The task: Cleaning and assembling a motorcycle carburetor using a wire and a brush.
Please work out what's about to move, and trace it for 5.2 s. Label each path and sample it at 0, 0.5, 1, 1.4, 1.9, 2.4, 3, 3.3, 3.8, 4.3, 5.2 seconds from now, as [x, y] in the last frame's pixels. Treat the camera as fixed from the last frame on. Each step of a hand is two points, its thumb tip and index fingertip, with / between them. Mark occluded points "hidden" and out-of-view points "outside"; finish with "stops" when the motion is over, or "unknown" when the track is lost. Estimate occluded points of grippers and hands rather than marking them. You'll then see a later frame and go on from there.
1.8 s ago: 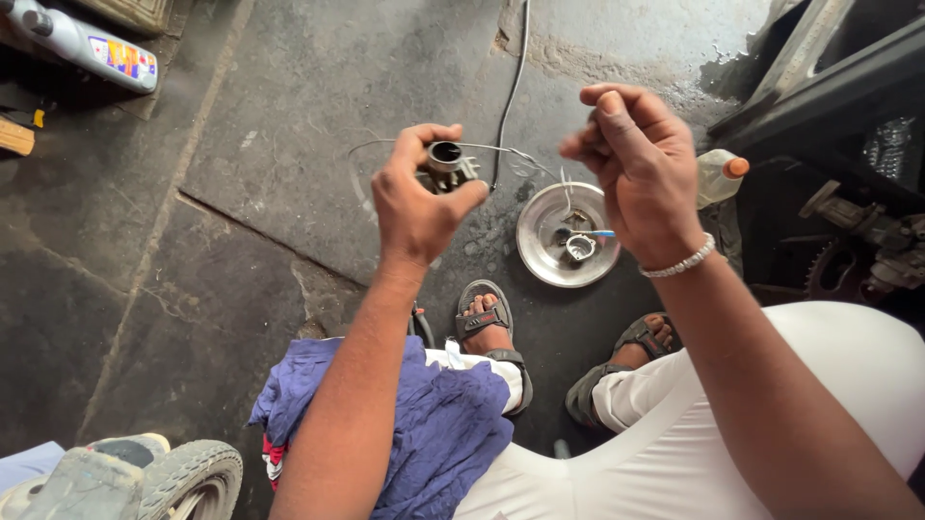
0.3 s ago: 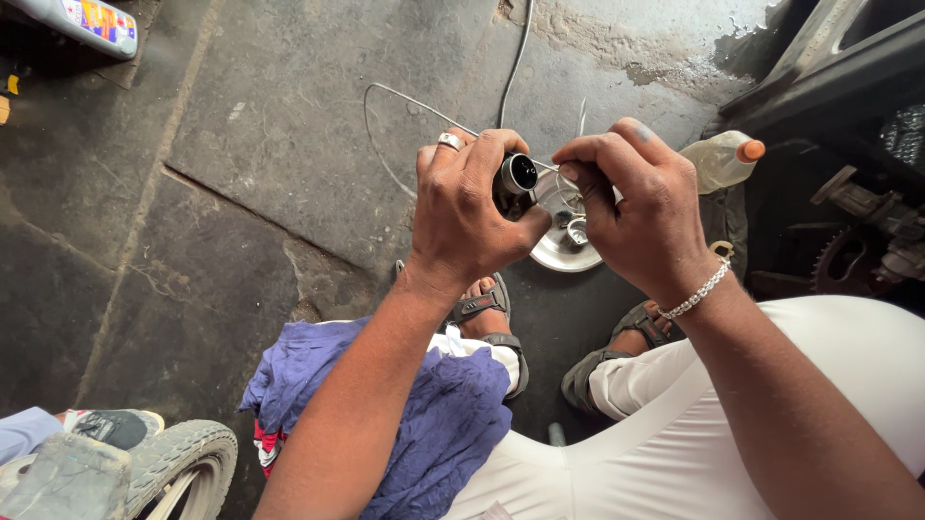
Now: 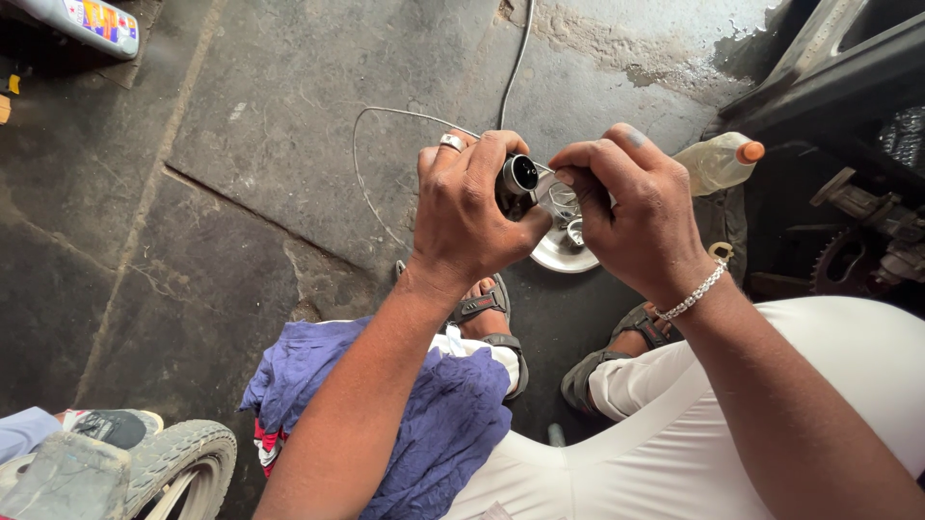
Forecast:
left hand: [536, 203]/[520, 157] [540, 203]/[532, 159] [540, 201]/[526, 161] [549, 196]/[525, 158] [552, 197]/[530, 162] [558, 192]/[529, 167] [549, 199]/[529, 166] [550, 201]/[529, 165] [553, 197]/[529, 161] [549, 199]/[527, 164] [532, 173]/[524, 151]

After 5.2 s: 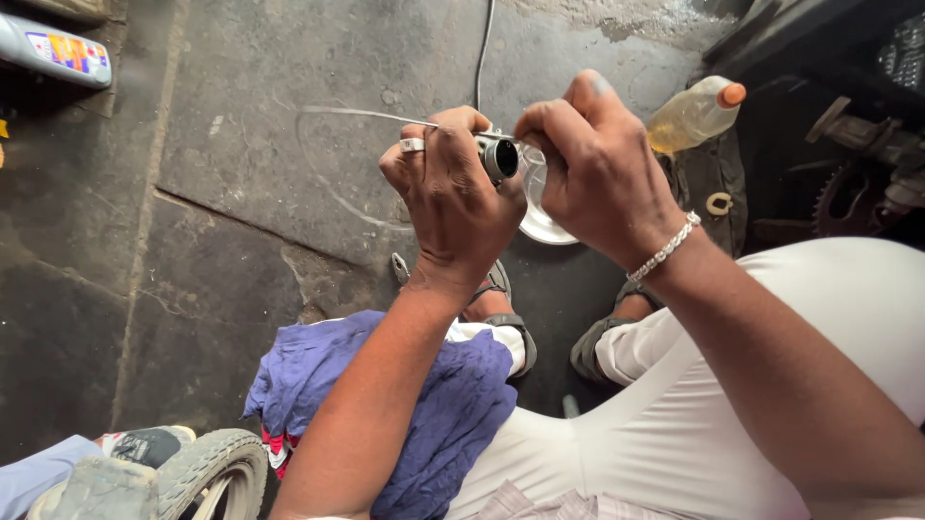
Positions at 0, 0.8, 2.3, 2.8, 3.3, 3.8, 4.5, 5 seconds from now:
thin frayed steel wire: [412, 121] [548, 157] [490, 122] [489, 129] [491, 129] [493, 129] [490, 124] [493, 115]
left hand: [499, 149]/[484, 128] [520, 167]/[474, 129] [506, 162]/[473, 134] [505, 161]/[470, 142] [502, 164]/[470, 145] [499, 164]/[473, 149] [499, 165]/[473, 144] [496, 151]/[466, 125]
right hand: [536, 140]/[527, 132] [513, 149]/[504, 133] [532, 125]/[521, 128] [522, 145]/[510, 134] [528, 139]/[515, 138] [528, 140]/[520, 138] [541, 140]/[519, 135] [543, 138]/[523, 134]

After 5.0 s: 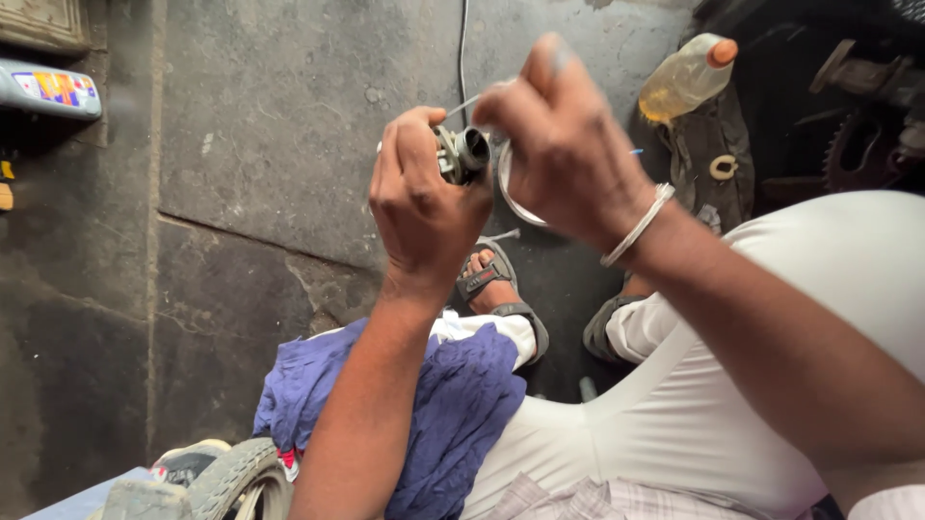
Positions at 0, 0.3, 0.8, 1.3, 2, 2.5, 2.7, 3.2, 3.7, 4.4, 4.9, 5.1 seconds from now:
metal carburetor body: [462, 153] [454, 159] [474, 175] [464, 204] [465, 206] [464, 206] [462, 200] [449, 186] [447, 178] [443, 172] [451, 176] [452, 178]
thin frayed steel wire: [461, 107] [469, 107] [504, 213] [513, 213] [511, 196] [509, 193] [518, 151] [501, 92] [498, 95] [498, 94] [498, 105] [499, 106]
left hand: [470, 142]/[434, 121] [463, 141]/[434, 121] [498, 176]/[450, 163] [493, 233]/[494, 190] [484, 233]/[508, 196] [489, 231]/[496, 196] [489, 223]/[468, 188] [494, 205]/[438, 179] [494, 188]/[432, 168] [502, 181]/[440, 162] [508, 189]/[448, 165] [510, 191]/[454, 164]
right hand: [517, 124]/[494, 122] [515, 130]/[491, 126] [506, 146]/[492, 141] [502, 164]/[484, 153] [497, 190]/[481, 158] [491, 166]/[491, 141] [535, 113]/[514, 118] [529, 113]/[513, 112] [529, 122]/[515, 125] [521, 155]/[510, 159] [528, 159]/[510, 158] [529, 145]/[515, 143]

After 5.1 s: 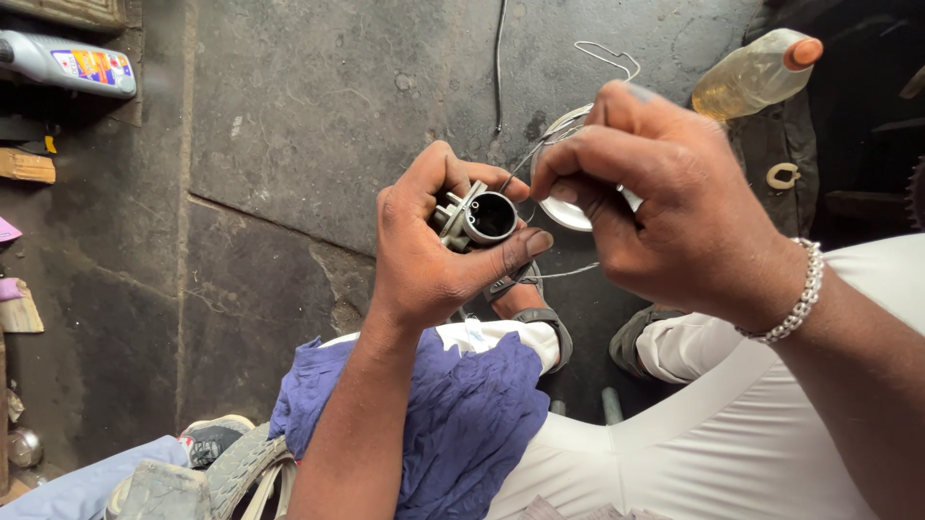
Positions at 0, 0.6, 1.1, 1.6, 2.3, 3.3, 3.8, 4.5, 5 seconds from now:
metal carburetor body: [480, 218] [459, 209] [453, 203] [462, 220] [478, 230] [469, 223] [473, 225] [474, 220] [479, 229]
thin frayed steel wire: [538, 146] [522, 135] [515, 131] [536, 137] [523, 161] [515, 155] [514, 165] [511, 158] [507, 170]
left hand: [543, 238]/[483, 203] [516, 227]/[464, 199] [513, 218]/[461, 190] [521, 233]/[464, 201] [513, 231]/[467, 210] [510, 219]/[456, 201] [511, 216]/[456, 202] [508, 213]/[462, 191] [502, 219]/[467, 180]
right hand: [569, 190]/[553, 190] [552, 240]/[497, 238] [547, 278]/[488, 265] [598, 189]/[558, 189] [558, 206]/[535, 204] [543, 223]/[530, 191] [562, 199]/[528, 187] [560, 198]/[515, 185] [553, 209]/[540, 188]

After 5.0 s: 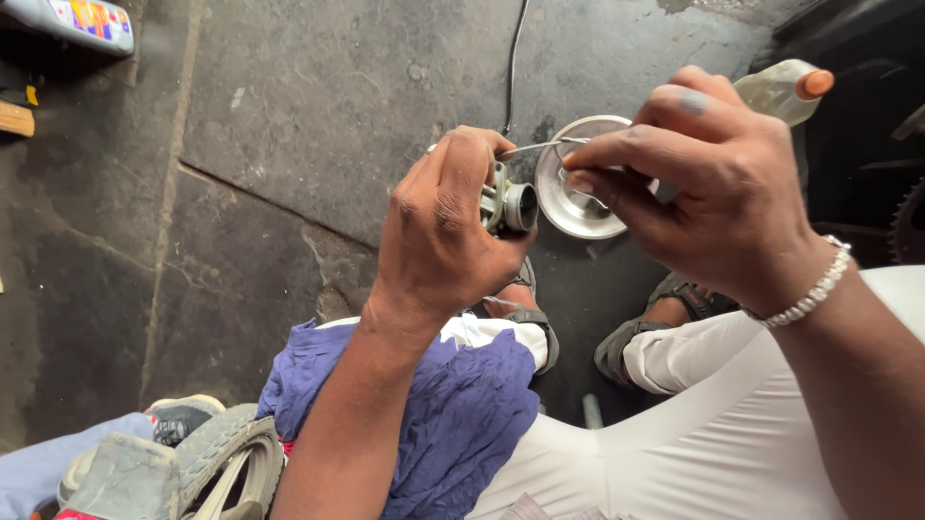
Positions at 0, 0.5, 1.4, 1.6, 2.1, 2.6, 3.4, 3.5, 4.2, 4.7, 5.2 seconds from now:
metal carburetor body: [506, 204] [507, 206] [513, 205] [515, 207] [514, 209] [513, 211] [507, 210] [510, 210] [422, 143] [383, 136] [363, 132]
thin frayed steel wire: [542, 144] [550, 145] [544, 152] [544, 155] [545, 156] [547, 159] [540, 160] [541, 161] [474, 88] [393, 31] [356, 51]
left hand: [529, 197]/[502, 151] [511, 196]/[501, 153] [504, 211]/[500, 152] [501, 212]/[501, 153] [499, 212]/[502, 161] [507, 211]/[502, 164] [510, 211]/[495, 166] [509, 209]/[494, 168] [458, 132]/[394, 99] [398, 105]/[339, 91] [382, 99]/[357, 74]
right hand: [584, 188]/[576, 165] [561, 225]/[544, 196] [564, 215]/[549, 195] [564, 221]/[547, 199] [546, 236]/[549, 205] [547, 224]/[553, 202] [551, 224]/[546, 194] [546, 224]/[543, 197] [625, 139]/[621, 114] [583, 109]/[554, 104] [674, 18]/[667, 2]

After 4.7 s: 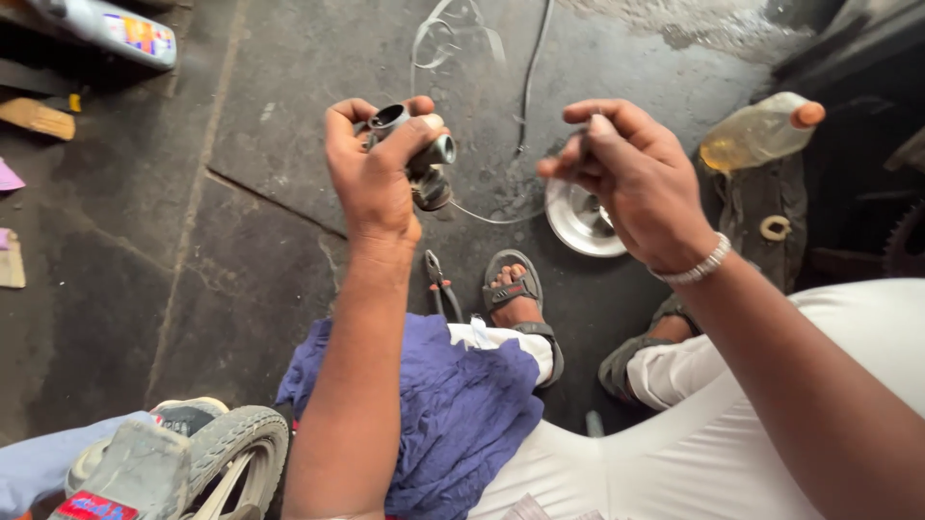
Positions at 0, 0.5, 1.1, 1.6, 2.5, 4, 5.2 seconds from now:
metal carburetor body: [412, 149] [394, 146] [342, 115] [347, 111] [400, 153] [385, 171] [388, 172]
thin frayed steel wire: [426, 58] [392, 74] hidden hidden [482, 147] [459, 172] [458, 162]
left hand: [428, 121]/[375, 108] [413, 116]/[391, 94] [291, 121]/[328, 66] [247, 96]/[397, 69] [388, 144]/[399, 134] [358, 137]/[385, 149] [357, 139]/[390, 154]
right hand: [594, 129]/[568, 125] [675, 51]/[669, 37] [521, 128]/[492, 105] [558, 108]/[549, 100] [490, 157]/[491, 137] [463, 173]/[493, 159] [464, 172]/[496, 174]

